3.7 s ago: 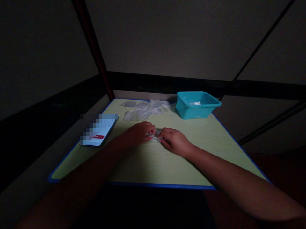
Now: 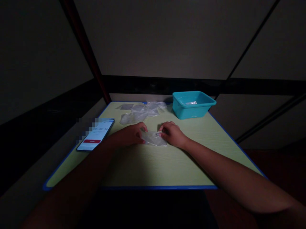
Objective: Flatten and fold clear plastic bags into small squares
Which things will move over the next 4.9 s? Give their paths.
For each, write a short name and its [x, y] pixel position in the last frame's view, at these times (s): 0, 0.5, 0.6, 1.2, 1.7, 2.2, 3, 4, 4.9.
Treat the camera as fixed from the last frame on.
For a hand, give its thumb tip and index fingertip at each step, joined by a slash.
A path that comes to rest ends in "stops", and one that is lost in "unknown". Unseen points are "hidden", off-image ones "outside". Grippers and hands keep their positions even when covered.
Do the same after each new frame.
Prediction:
clear plastic bag: [154, 138] [155, 139] [155, 139] [154, 138] [153, 137] [150, 136] [152, 139] [148, 136] [150, 137]
left hand: [145, 142]/[146, 134] [146, 140]/[146, 135] [146, 140]/[146, 135] [145, 139]/[146, 133] [144, 137]/[146, 134] [143, 126]/[146, 122] [147, 138]/[149, 140] [133, 135]/[140, 134] [148, 130]/[149, 119]
right hand: [160, 135]/[159, 132] [161, 134]/[161, 134] [162, 133]/[161, 134] [160, 134]/[158, 131] [159, 135]/[155, 130] [155, 150]/[148, 138] [153, 154]/[150, 131] [156, 163]/[146, 143] [155, 160]/[147, 144]

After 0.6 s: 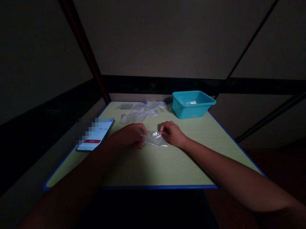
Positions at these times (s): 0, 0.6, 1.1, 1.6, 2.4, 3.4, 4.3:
clear plastic bag: [155, 139] [154, 138] [153, 137] [150, 136] [152, 139] [148, 136] [150, 136]
left hand: [146, 140]/[146, 135] [145, 138]/[146, 133] [144, 137]/[146, 133] [143, 126]/[146, 122] [147, 138]/[149, 140] [133, 135]/[140, 134] [148, 129]/[149, 119]
right hand: [162, 133]/[161, 133] [160, 134]/[158, 131] [159, 135]/[155, 130] [155, 150]/[148, 138] [154, 154]/[151, 131] [156, 162]/[146, 143] [155, 160]/[147, 144]

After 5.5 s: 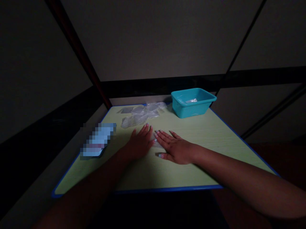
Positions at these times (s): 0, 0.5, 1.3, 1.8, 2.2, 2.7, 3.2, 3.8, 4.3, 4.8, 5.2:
clear plastic bag: [155, 140] [158, 141] [159, 141] [160, 140] [160, 140] [159, 140] [160, 140] [158, 139] [159, 137] stops
left hand: [153, 141]/[152, 129] [152, 140]/[151, 128] [155, 144]/[158, 132] unknown
right hand: [158, 158]/[155, 138] [179, 153]/[169, 152] [177, 157]/[168, 158] [174, 159]/[165, 158] [168, 139]/[163, 138] [162, 138]/[165, 137] [165, 134]/[161, 134] [161, 136]/[167, 140] [163, 130]/[163, 135] [168, 138]/[159, 132] [165, 140]/[161, 135]

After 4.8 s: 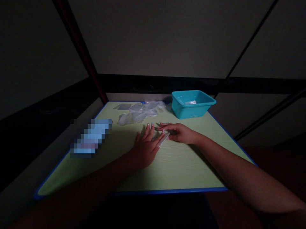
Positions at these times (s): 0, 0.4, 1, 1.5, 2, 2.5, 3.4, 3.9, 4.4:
left hand: [157, 146]/[163, 134] [158, 144]/[163, 133] [157, 142]/[152, 134] [158, 149]/[154, 145] [153, 139]/[150, 147] [151, 135]/[150, 132] [148, 132]/[151, 128] [156, 140]/[159, 134] [155, 142]/[158, 132]
right hand: [166, 138]/[158, 131] [164, 140]/[160, 135] [163, 139]/[163, 139] [167, 144]/[167, 142] [164, 139]/[165, 138] [161, 135]/[156, 128] [163, 135]/[156, 130] [163, 137]/[158, 132] [154, 153]/[153, 132]

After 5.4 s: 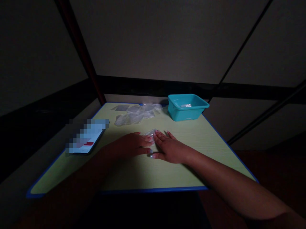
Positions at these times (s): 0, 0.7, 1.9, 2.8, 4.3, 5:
left hand: [151, 151]/[156, 146] [145, 130]/[147, 135] [147, 131]/[150, 129] [148, 138]/[153, 132] [150, 133]/[147, 124] [153, 132]/[151, 135]
right hand: [150, 157]/[153, 135] [148, 151]/[146, 133] [147, 155]/[144, 136] [164, 130]/[165, 133] [158, 134]/[159, 129] [155, 137]/[156, 129]

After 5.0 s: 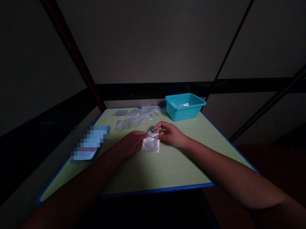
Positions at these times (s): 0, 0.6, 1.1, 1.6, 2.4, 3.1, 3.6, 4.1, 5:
clear plastic bag: [151, 142] [149, 130] [148, 133] [151, 133] [181, 94] [180, 103] [179, 107] hidden hidden
left hand: [152, 134]/[150, 137] [145, 126]/[149, 122] [148, 127]/[148, 127] [149, 128]/[152, 128] [142, 126]/[152, 128] [143, 127]/[153, 131] [144, 128]/[153, 133] [145, 128]/[153, 134] [143, 124]/[152, 133]
right hand: [154, 138]/[155, 130] [155, 133]/[157, 133] [153, 133]/[155, 133] [153, 130]/[156, 132] [180, 90]/[186, 95] unknown

